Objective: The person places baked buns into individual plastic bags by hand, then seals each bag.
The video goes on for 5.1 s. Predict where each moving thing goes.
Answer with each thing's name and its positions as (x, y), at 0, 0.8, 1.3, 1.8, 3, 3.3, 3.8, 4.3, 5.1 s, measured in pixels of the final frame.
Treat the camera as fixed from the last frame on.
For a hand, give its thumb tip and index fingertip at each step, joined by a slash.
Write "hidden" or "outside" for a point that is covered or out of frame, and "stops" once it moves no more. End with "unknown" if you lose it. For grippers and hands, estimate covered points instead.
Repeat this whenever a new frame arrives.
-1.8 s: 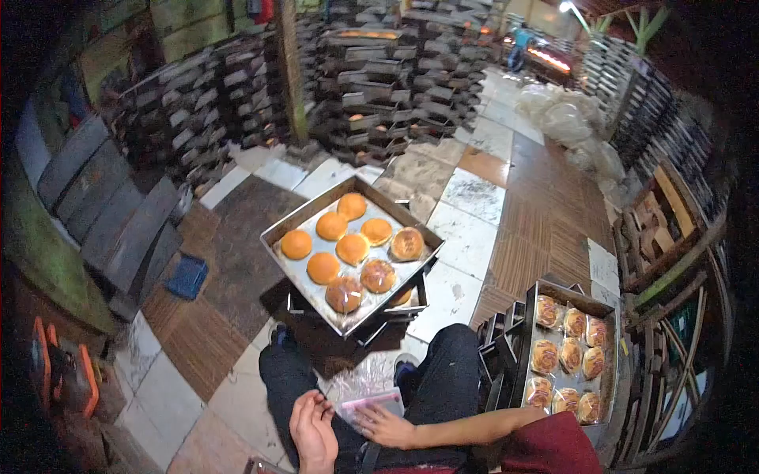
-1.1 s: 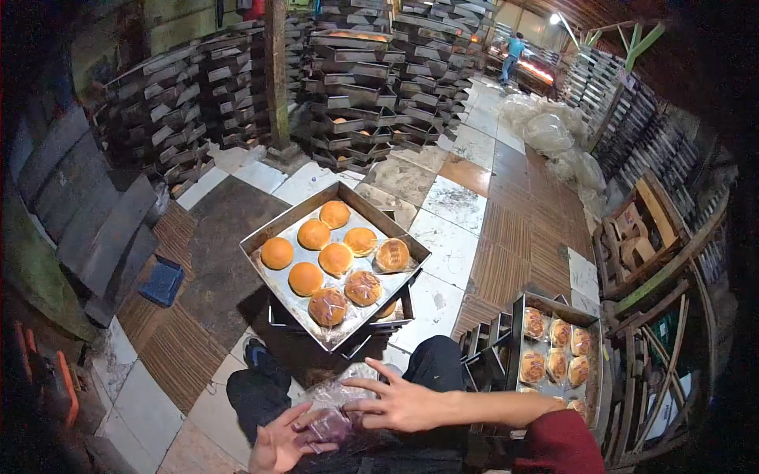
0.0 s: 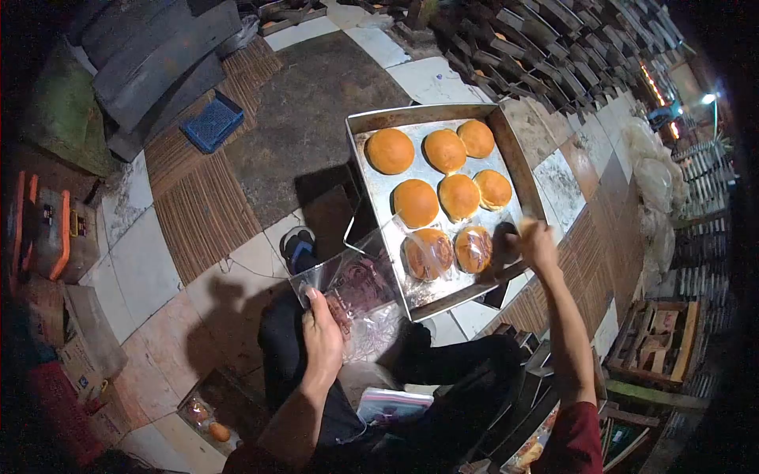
bun in clear wrapper: (523, 233) (507, 236) stops
round golden bun: (415, 203) (421, 212) (433, 376) (477, 426) (366, 339) (456, 384) (358, 413) (363, 454) (364, 368)
clear printed plastic bag: (362, 278) (373, 262) (393, 356) (451, 360) (366, 302) (450, 353) (358, 391) (361, 435) (363, 361)
left hand: (309, 288)/(343, 313) (315, 290)/(345, 303) (398, 364)/(380, 368) outside/(451, 439) outside/(318, 436) outside (321, 434)/(312, 428) outside outside
right hand: (513, 237)/(537, 229) (436, 209)/(439, 202) (469, 397)/(482, 362) outside outside outside/(505, 460) (370, 424)/(372, 416) outside/(401, 472) (372, 461)/(401, 420)

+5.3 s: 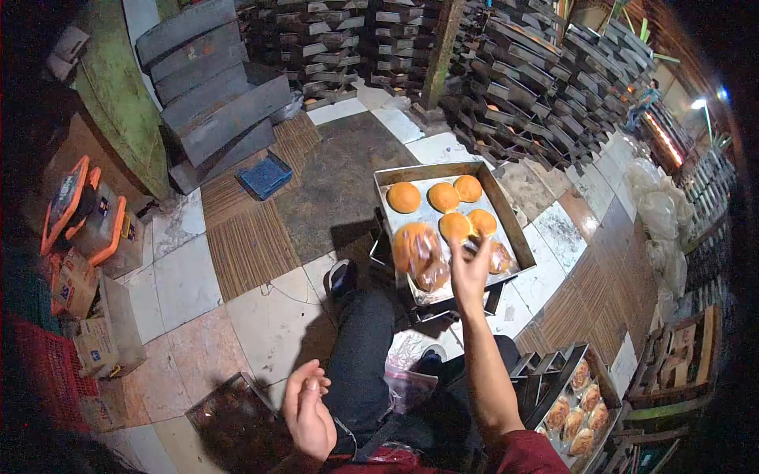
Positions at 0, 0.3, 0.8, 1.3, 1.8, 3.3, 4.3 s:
round golden bun: (416, 248) (412, 228) stops
clear printed plastic bag: (419, 249) (412, 228) stops
clear printed plastic bag: hidden hidden hidden (398, 385) (399, 361) (385, 220) (401, 225)
left hand: (308, 383)/(312, 367) (334, 377)/(338, 367) (362, 372)/(368, 367) (363, 371)/(371, 373) (351, 338)/(395, 346) (340, 228)/(364, 243) (361, 231)/(385, 251)
right hand: (449, 250)/(472, 238) (403, 387)/(398, 376) (399, 415)/(395, 401) (393, 396)/(405, 384) (420, 380)/(416, 369) (449, 217)/(461, 216) (448, 223)/(457, 224)

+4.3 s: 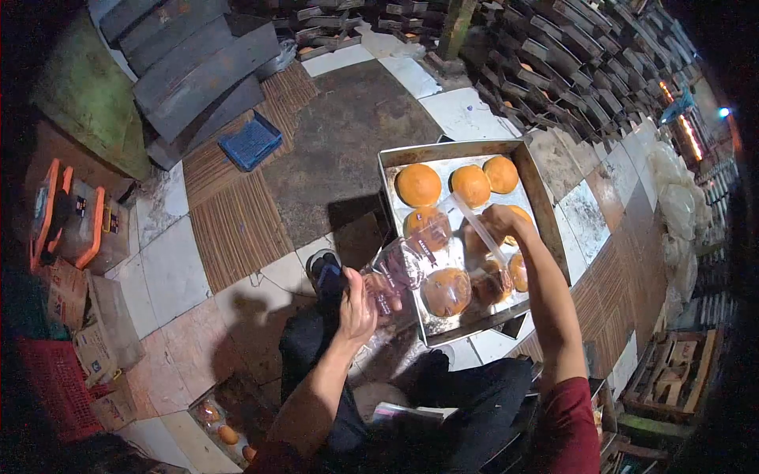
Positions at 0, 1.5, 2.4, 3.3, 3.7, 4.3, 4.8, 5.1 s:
round golden bun: (483, 231) (495, 445) (409, 450) (371, 401) (375, 416) (357, 414) (430, 458) (374, 452)
clear printed plastic bag: (417, 261) (445, 461) (414, 463) (381, 419) (383, 439) (368, 435) (415, 465) (378, 445)
left hand: (356, 277)/(392, 293) (445, 473)/(449, 456) outside/(415, 431) (328, 423)/(384, 402) (331, 444)/(384, 413) (313, 438)/(362, 418) outside/(394, 444) (344, 459)/(352, 447)
right hand: (475, 225)/(486, 224) outside/(524, 440) outside outside/(433, 464) outside/(416, 466) outside/(413, 471) outside/(469, 469) (409, 441)/(396, 422)

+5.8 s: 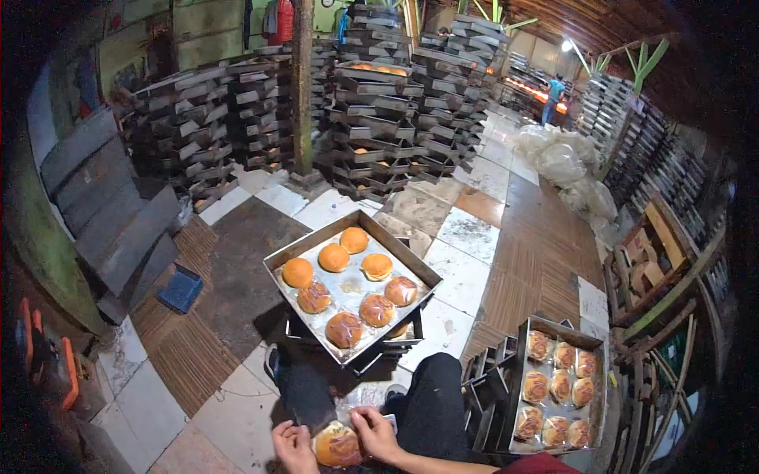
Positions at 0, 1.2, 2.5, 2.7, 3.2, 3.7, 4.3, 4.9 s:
round golden bun: (338, 446) (307, 416) (350, 285) stops
clear printed plastic bag: (336, 438) (307, 416) (350, 285) stops
clear printed plastic bag: hidden hidden hidden hidden (358, 444) (363, 415) (359, 439) (373, 416)
left hand: (304, 428)/(299, 425) (268, 427)/(274, 427) (355, 435)/(360, 430) (344, 437)/(350, 433) (332, 441)/(367, 439) (350, 433)/(346, 421) (340, 437)/(324, 423) (363, 418)/(384, 423)
right hand: (354, 416)/(351, 413) (330, 395)/(340, 406) (373, 450)/(364, 440) (374, 453)/(356, 442) (364, 435)/(357, 427) (380, 388)/(377, 380) (376, 431)/(362, 422) (390, 400)/(383, 387)

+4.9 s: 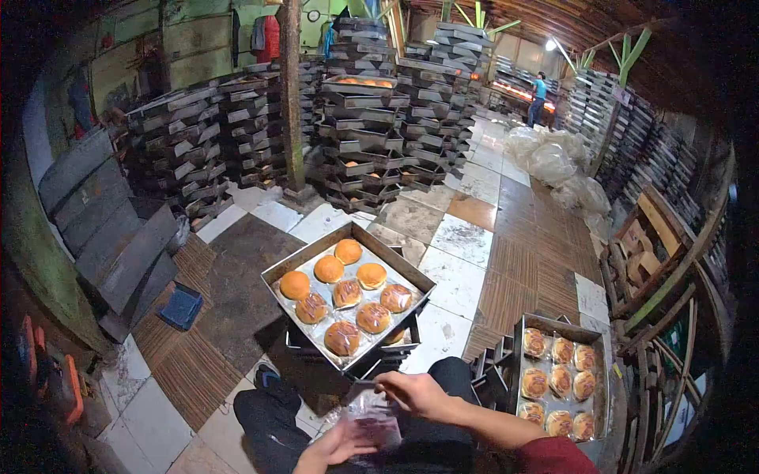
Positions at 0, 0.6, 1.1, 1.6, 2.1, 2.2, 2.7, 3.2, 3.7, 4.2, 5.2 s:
round golden bun: (371, 275) (371, 275) (374, 276) (378, 277) (405, 351) (417, 351) (371, 399) (296, 392) (289, 397) (243, 401) (336, 467)
clear printed plastic bag: (371, 416) (357, 381) (291, 333) (335, 328) (399, 362) (413, 359) (362, 403) (301, 402) (297, 408) (250, 405) (328, 455)
left hand: (362, 419)/(383, 424) (317, 362)/(320, 366) (267, 325)/(273, 327) (289, 325)/(292, 325) (327, 367)/(316, 353) (318, 371)/(305, 358) (343, 406)/(360, 394) (267, 398)/(294, 379) (260, 407)/(279, 375) (236, 404)/(255, 387) (313, 449)/(310, 455)
right hand: (386, 399)/(378, 387) (382, 350)/(380, 347) (373, 258)/(383, 260) (372, 265)/(373, 265) (410, 344)/(409, 338) (419, 358)/(423, 348) (390, 454)/(390, 405) (347, 461)/(336, 452) (357, 435)/(354, 427) (366, 472)/(353, 440) (336, 452)/(338, 449)

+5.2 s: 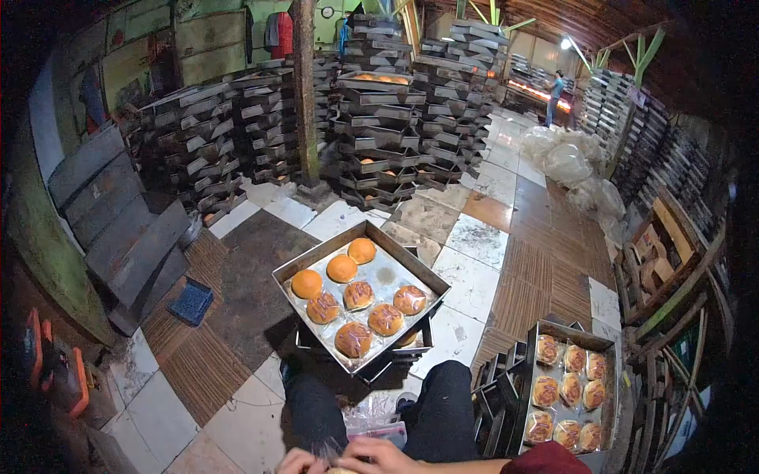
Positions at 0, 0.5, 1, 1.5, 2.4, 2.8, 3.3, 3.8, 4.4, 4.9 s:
round golden bun: (340, 470) (326, 451) (385, 259) (385, 266) stops
round golden bun: (306, 283) (306, 283) (306, 283) (306, 283) (306, 283) (306, 283) (303, 283) (329, 336) (403, 392) (343, 393)
clear printed plastic bag: (333, 457) (326, 451) (385, 259) (385, 266) stops
clear printed plastic bag: hidden hidden hidden (367, 442) (287, 374) (255, 337) (249, 328) (323, 351) (399, 396) (345, 403)
left hand: (318, 456)/(315, 461) (296, 461)/(305, 458) (292, 452)/(294, 443) (345, 436)/(361, 438) (273, 389)/(281, 381) (239, 351)/(248, 360) (236, 354)/(246, 355) (308, 360)/(303, 353) (403, 421)/(392, 396) (296, 394)/(336, 383)
right hand: (341, 458)/(343, 455) (333, 459)/(331, 444) (388, 366)/(389, 350) (376, 441)/(377, 428) (316, 346)/(302, 341) (277, 236)/(276, 236) (288, 278)/(298, 276) (329, 319)/(330, 309) (379, 468)/(392, 410) (358, 445)/(347, 431)

